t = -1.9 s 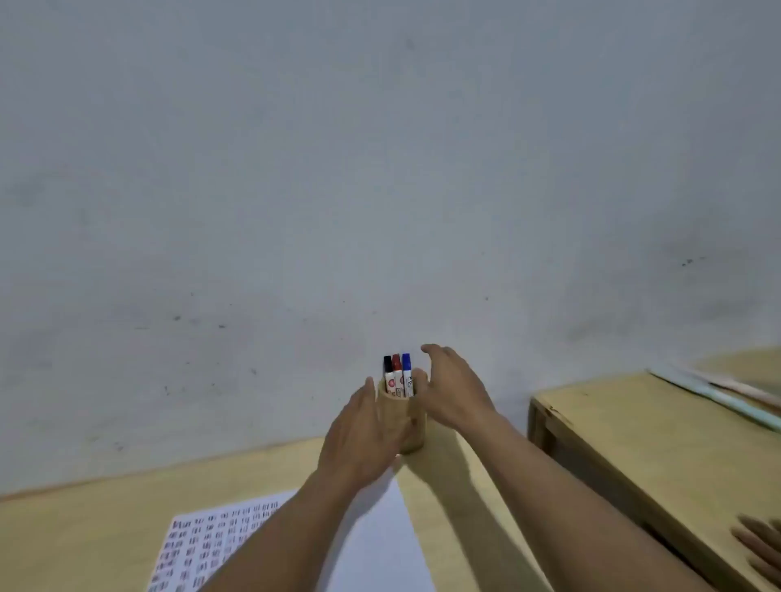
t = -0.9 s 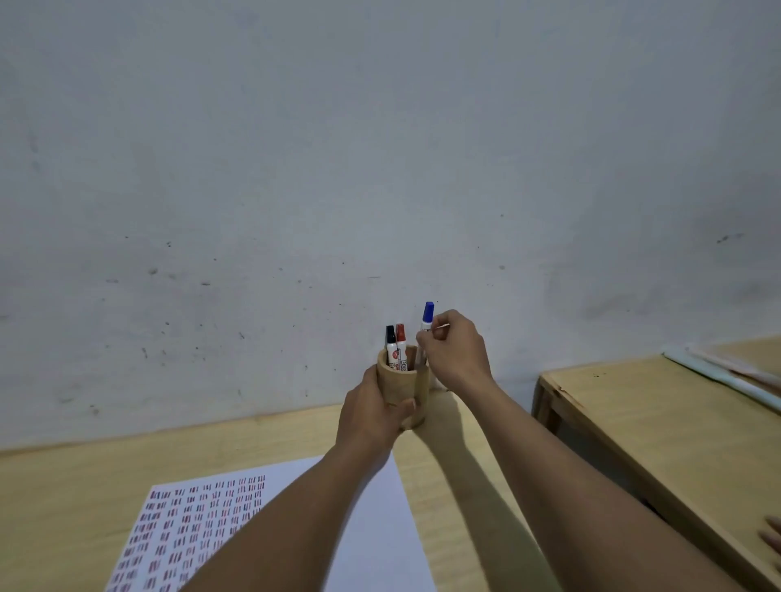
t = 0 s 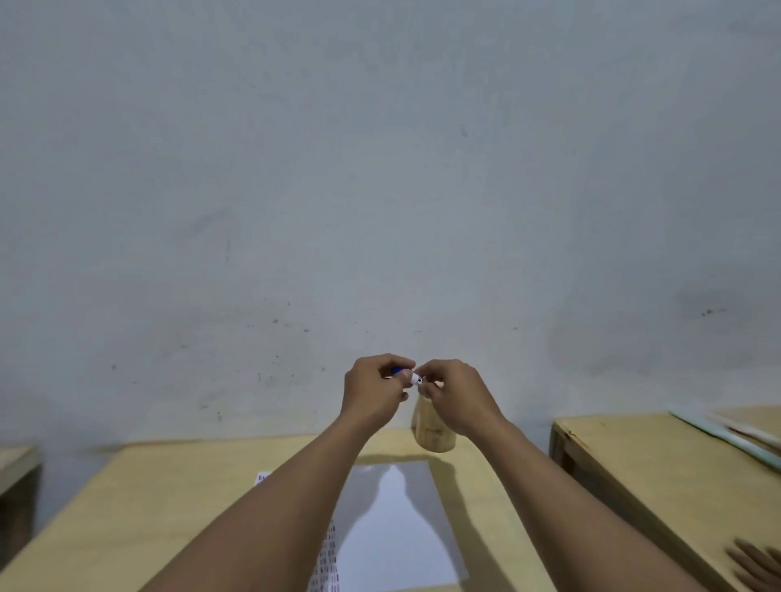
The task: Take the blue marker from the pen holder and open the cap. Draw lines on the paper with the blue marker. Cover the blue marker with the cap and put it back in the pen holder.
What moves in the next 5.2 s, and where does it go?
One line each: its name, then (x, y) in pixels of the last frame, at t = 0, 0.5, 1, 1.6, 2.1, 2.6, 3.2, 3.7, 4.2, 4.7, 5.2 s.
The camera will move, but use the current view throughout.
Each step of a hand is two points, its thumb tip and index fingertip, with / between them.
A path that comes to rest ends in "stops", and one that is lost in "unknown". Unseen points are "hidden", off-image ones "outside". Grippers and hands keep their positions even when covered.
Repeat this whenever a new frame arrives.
blue marker: (422, 382) (402, 405) (381, 419) (362, 439) (367, 426) (367, 449) (366, 449) (375, 435) (357, 441) (355, 440) (364, 437)
blue marker cap: (398, 371) (354, 387) (323, 412) (242, 469) (240, 478) (240, 478) (240, 478) (240, 478) (240, 470) (292, 446) (319, 438)
left hand: (403, 373)/(412, 367) (361, 391)/(362, 389) (324, 403)/(326, 413) (243, 474)/(244, 462) (228, 495)/(228, 477) (235, 504)/(241, 479) (236, 505)/(240, 481) (229, 489)/(223, 471) (243, 475)/(248, 471) (289, 440)/(292, 439) (314, 434)/(318, 432)
right hand: (424, 384)/(410, 383) (381, 390)/(367, 411) (354, 407)/(346, 417) (333, 437)/(328, 448) (342, 439)/(341, 447) (347, 459)/(349, 473) (346, 461)/(348, 475) (347, 441)/(357, 448) (341, 442)/(334, 450) (335, 436)/(332, 444) (342, 430)/(340, 441)

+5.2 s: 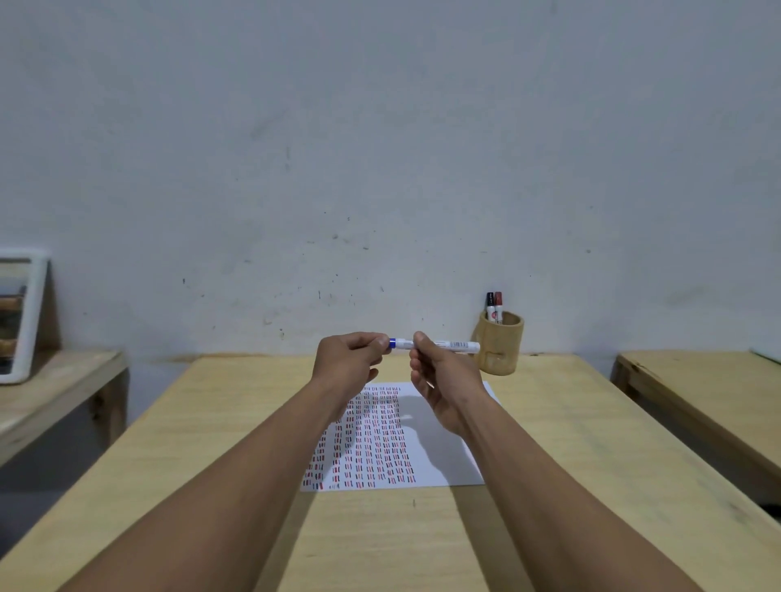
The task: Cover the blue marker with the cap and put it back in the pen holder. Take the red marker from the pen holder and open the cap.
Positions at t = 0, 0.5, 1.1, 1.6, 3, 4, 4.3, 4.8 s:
blue marker: (434, 345) (435, 329) (519, 296) (511, 307) (492, 319) stops
blue marker cap: (390, 343) (410, 324) (515, 264) (516, 286) (489, 304) stops
red marker: (499, 314) (499, 314) (499, 314) (499, 314) (515, 296) (471, 289) (481, 298) (446, 339)
red marker cap: (498, 298) (498, 298) (498, 298) (498, 298) (518, 273) (441, 284) (434, 292) (372, 347)
left hand: (384, 339)/(388, 339) (403, 315)/(409, 319) (474, 322)/(462, 317) (509, 348)/(487, 332) (507, 349)/(489, 331) (443, 284)/(448, 280) (433, 290)/(438, 290) (379, 348)/(376, 349)
right hand: (412, 338)/(410, 348) (439, 330)/(433, 330) (517, 283)/(516, 292) (509, 300)/(515, 313) (515, 288)/(516, 290) (475, 284)/(476, 277) (459, 282)/(446, 300) (419, 334)/(414, 342)

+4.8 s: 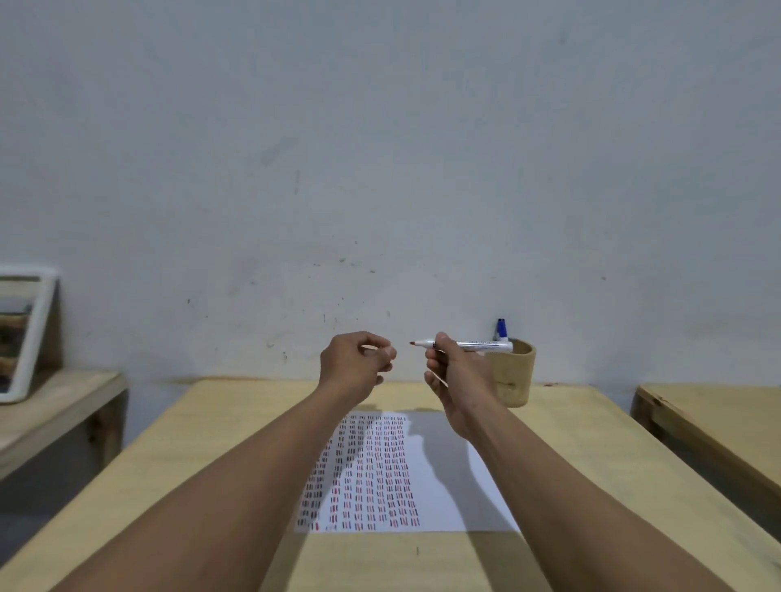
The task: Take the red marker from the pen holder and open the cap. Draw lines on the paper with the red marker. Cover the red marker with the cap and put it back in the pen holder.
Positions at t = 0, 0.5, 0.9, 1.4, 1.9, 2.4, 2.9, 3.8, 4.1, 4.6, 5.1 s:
red marker: (463, 345) (443, 344) (439, 343) (453, 364) (443, 371) (444, 372) (452, 357) (443, 353) (450, 345) (461, 345) (491, 327)
red marker cap: (382, 352) (315, 374) (314, 385) (314, 389) (314, 389) (314, 389) (314, 389) (372, 351) (398, 344) (420, 338) (468, 308)
left hand: (390, 353)/(386, 354) (314, 381)/(319, 371) (303, 386)/(301, 364) (307, 414)/(306, 390) (309, 414)/(306, 391) (308, 416)/(307, 393) (304, 391)/(301, 364) (378, 347)/(380, 344) (397, 338)/(399, 337) (417, 332)/(419, 333) (463, 289)/(470, 301)
right hand: (433, 340)/(427, 348) (417, 344)/(414, 349) (416, 349)/(412, 347) (432, 372)/(429, 385) (425, 380)/(429, 397) (425, 383)/(430, 399) (425, 360)/(430, 373) (423, 344)/(419, 353) (428, 336)/(425, 345) (440, 333)/(440, 345) (486, 329)/(487, 331)

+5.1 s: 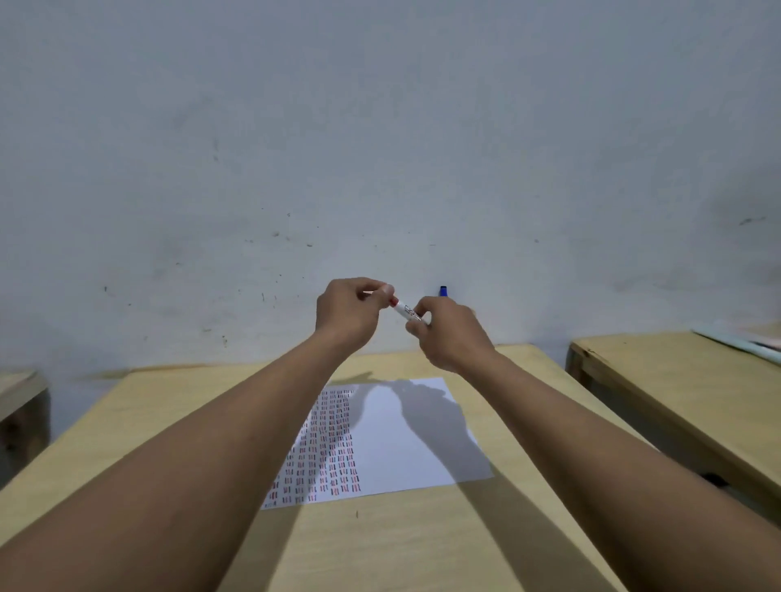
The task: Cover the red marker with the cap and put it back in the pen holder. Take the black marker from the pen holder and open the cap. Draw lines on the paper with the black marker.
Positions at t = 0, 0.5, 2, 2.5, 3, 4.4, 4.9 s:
red marker: (414, 317) (474, 275) (443, 312) stops
red marker cap: (392, 300) (483, 246) (437, 299) stops
black marker: hidden hidden (449, 306) (447, 304) (463, 259) (384, 307) (364, 335)
black marker cap: (442, 292) (442, 292) (445, 289) (449, 287) (472, 227) (334, 305) (254, 369)
left hand: (387, 283)/(395, 293) (452, 334)/(422, 314) (461, 343)/(439, 322) (460, 343)/(440, 325) (458, 335)/(435, 323) (324, 297)/(330, 305) (260, 375)/(261, 375)
right hand: (414, 319)/(416, 321) (473, 266)/(475, 264) (455, 299)/(451, 305) (457, 296)/(452, 303) (468, 237)/(469, 239) (342, 300)/(339, 308) (326, 339)/(326, 345)

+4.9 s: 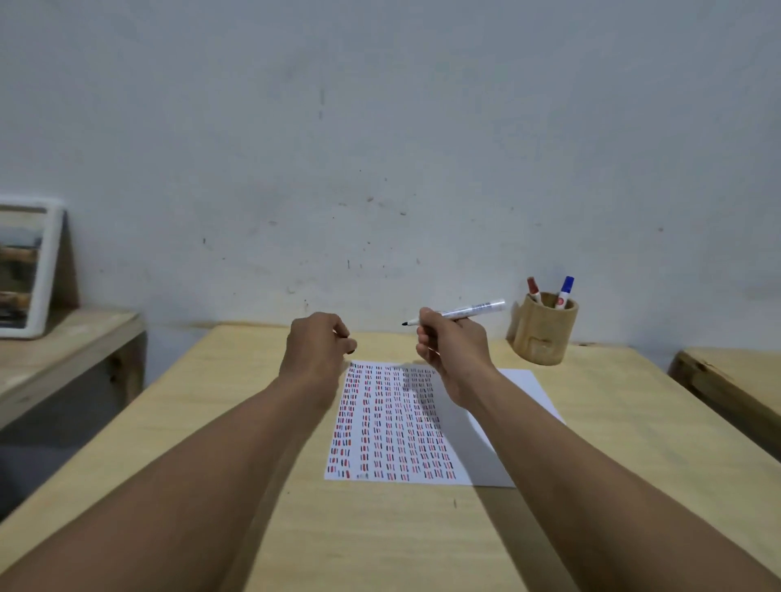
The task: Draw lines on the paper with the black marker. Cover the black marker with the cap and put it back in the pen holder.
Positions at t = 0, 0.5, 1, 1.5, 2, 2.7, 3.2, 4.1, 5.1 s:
black marker: (456, 314) (472, 320) (478, 337) (475, 344) (474, 344) (482, 330) (470, 333) (506, 315) (519, 316)
black marker cap: (340, 336) (338, 360) (338, 358) (338, 358) (338, 358) (338, 358) (340, 354) (435, 316) (498, 291)
left hand: (346, 343)/(347, 343) (327, 351)/(326, 336) (330, 383)/(330, 361) (333, 385)/(332, 360) (334, 384)/(332, 360) (326, 355)/(316, 340) (334, 354)/(345, 351) (430, 308)/(433, 315) (499, 269)/(503, 278)
right hand: (420, 313)/(419, 320) (441, 326)/(439, 332) (454, 347)/(453, 361) (452, 354)/(457, 371) (451, 355)/(457, 370) (455, 335)/(458, 348) (449, 332)/(442, 341) (478, 305)/(473, 316) (506, 310)/(505, 311)

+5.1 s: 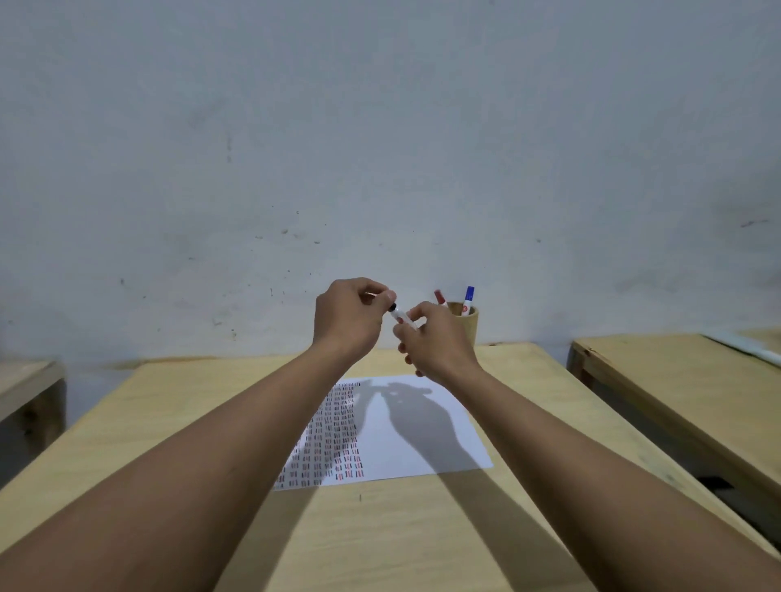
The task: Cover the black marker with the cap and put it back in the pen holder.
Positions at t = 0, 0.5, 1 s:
black marker: (410, 326) (471, 279) (457, 310)
black marker cap: (390, 306) (488, 255) (458, 295)
left hand: (386, 288)/(392, 294) (456, 332)/(432, 313) (448, 338)/(442, 323)
right hand: (401, 322)/(401, 323) (477, 270)/(476, 269) (457, 306)/(459, 312)

